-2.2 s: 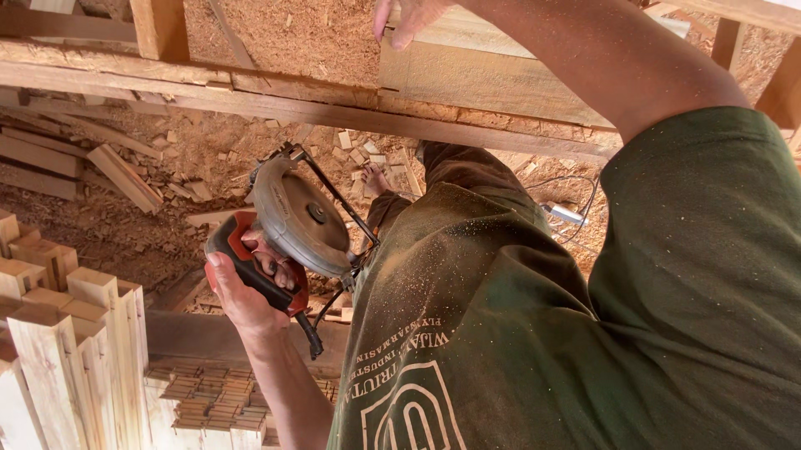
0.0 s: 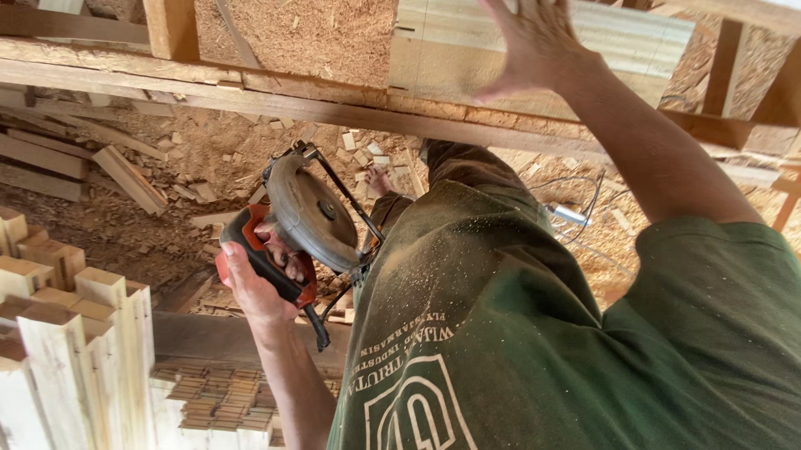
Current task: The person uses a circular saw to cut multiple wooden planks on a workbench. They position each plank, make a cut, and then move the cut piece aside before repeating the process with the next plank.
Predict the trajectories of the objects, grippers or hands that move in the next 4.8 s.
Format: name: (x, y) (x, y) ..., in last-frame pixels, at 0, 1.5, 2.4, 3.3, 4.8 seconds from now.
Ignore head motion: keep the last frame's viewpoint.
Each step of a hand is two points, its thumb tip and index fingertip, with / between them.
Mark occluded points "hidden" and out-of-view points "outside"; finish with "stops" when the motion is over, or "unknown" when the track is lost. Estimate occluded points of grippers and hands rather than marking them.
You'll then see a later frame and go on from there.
red and black circular saw: (294, 234) (319, 169) (325, 132) (322, 86) (313, 108)
left hand: (223, 247)/(256, 215) (322, 192)/(306, 181) (321, 146)/(315, 124) (314, 96)/(305, 81) (310, 105)/(303, 72)
right hand: (479, 106)/outside (494, 113)/(488, 5) (494, 115)/(486, 8) (495, 118)/(487, 10) (486, 114)/(480, 6)

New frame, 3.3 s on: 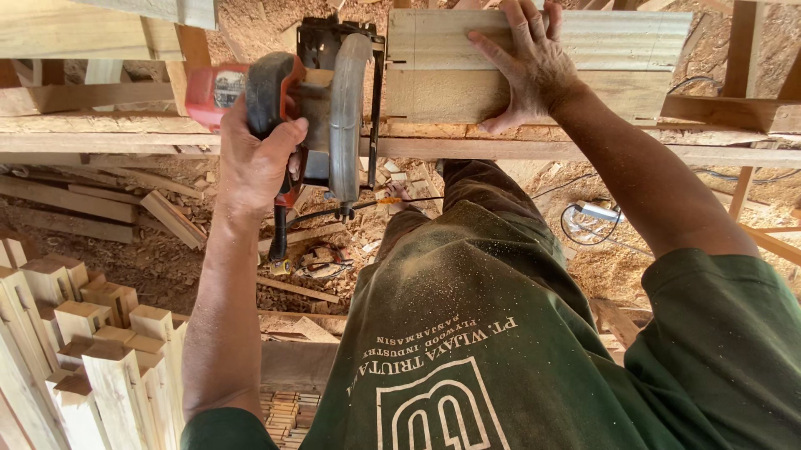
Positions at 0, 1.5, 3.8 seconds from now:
red and black circular saw: (304, 115) (303, 136) (338, 129)
left hand: (297, 124)/(289, 112) (299, 133)/(293, 104) (293, 126)/(318, 140)

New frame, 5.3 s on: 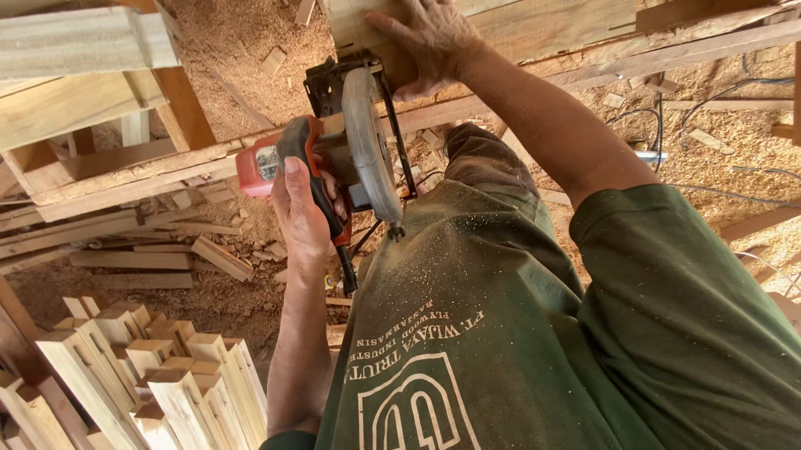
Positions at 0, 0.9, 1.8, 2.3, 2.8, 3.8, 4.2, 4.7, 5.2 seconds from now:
red and black circular saw: (335, 153) (334, 150) (332, 146) (327, 140) (324, 129) (319, 112) (316, 107) (311, 93) (309, 84)
pale grey wooden plank: (388, 15) (369, 25) (365, 25) (363, 25) (472, 16) (487, 11) stops
tan wooden plank: (491, 37) (489, 43) (488, 44) (487, 44) (486, 49) (489, 56) stops
left hand: (288, 162)/(306, 126) (287, 160)/(319, 168) (284, 155)/(314, 157) (283, 149)/(310, 135) (275, 138)/(311, 144) (270, 120)/(303, 123) (266, 115)/(298, 110) (258, 96)/(299, 100) (254, 90)/(291, 91)
right hand: (406, 102)/(372, 14) (400, 103)/(382, 1) unknown

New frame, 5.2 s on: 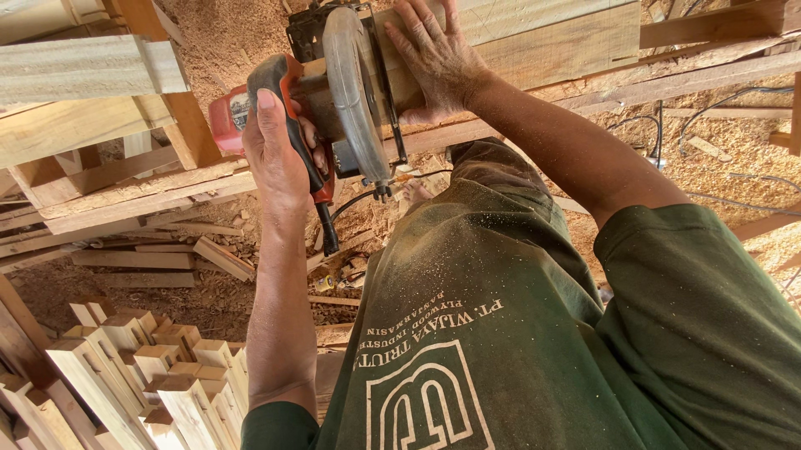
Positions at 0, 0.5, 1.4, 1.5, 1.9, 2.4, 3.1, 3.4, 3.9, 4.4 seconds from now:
red and black circular saw: (314, 96) (311, 85) (306, 64) (305, 63) (303, 55) (301, 42) (291, 3) (288, 21) (320, 134) (343, 162)
left hand: (260, 102)/(297, 102) (250, 83)/(289, 78) (244, 61)/(285, 71) (243, 58)/(284, 69) (239, 49)/(279, 68) (233, 31)/(278, 52) outside/(257, 15) (205, 2)/(256, 31) (262, 138)/(298, 118) (298, 169)/(315, 136)
right hand: (403, 121)/(391, 23) (403, 123)/(393, 23) (402, 123)/(394, 25) (402, 124)/(393, 26) (404, 124)/(394, 25) (403, 126)/(394, 27) (405, 118)/(397, 28) (402, 91)/(396, 26) (405, 107)/(400, 15) (406, 104)/(400, 11)

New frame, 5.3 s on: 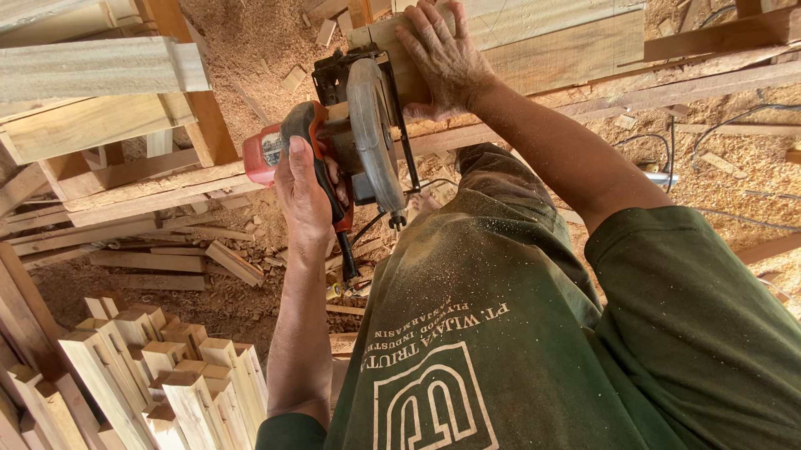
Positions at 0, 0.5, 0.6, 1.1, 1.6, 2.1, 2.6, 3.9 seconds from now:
red and black circular saw: (338, 139) (326, 106) (324, 100) (314, 69) (299, 38) (270, 118) (269, 245) (287, 282)
pale grey wooden plank: (496, 24) (497, 19) (497, 19) (498, 17) (497, 16) (501, 17) outside outside
left hand: (293, 141)/(326, 136) (277, 107)/(310, 96) (273, 97)/(310, 92) (253, 55)/(296, 76) (229, 11)/(275, 46) (205, 122)/(258, 105) (220, 260)/(254, 234) (231, 313)/(254, 275)
right hand: (408, 112)/(403, 24) (408, 113)/(404, 25) (407, 114)/(404, 26) (407, 116)/(405, 26) (405, 104)/(402, 25) (409, 90)/(402, 30) (395, 31)/(370, 9) (460, 21)/outside

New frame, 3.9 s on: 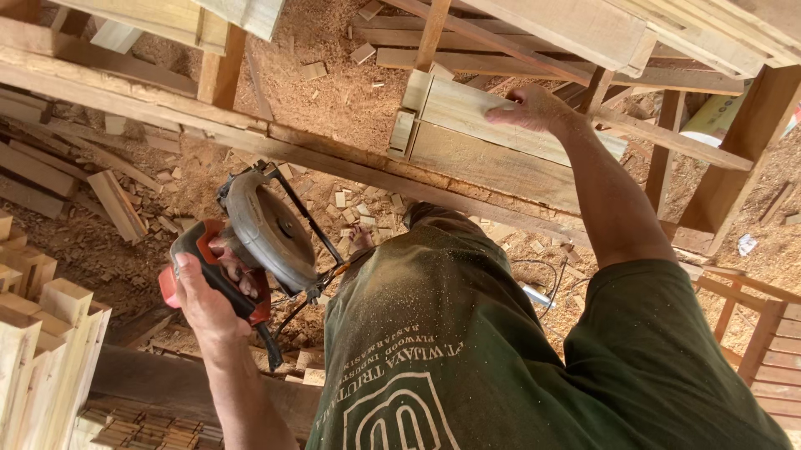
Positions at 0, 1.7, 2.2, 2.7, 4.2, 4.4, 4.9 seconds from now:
red and black circular saw: (248, 252) (278, 232) (302, 221) (311, 215) (302, 230) (313, 216) (386, 173)
pale grey wooden plank: (513, 122) (516, 90) (511, 105) (517, 116) hidden (574, 99) hidden
tan wooden plank: (498, 170) (507, 152) (507, 159) (507, 159) (507, 159) (507, 158) (535, 161)
left hand: (178, 258)/(212, 230) (224, 222)/(246, 198) (253, 205)/(276, 181) (262, 204)/(283, 185) (256, 219)/(277, 199) (269, 206)/(288, 186) (358, 157)/(375, 155)
right hand: (486, 120)/(509, 119) (475, 180)/(495, 124) (476, 103)/(498, 74) (470, 136)/(496, 76) unknown

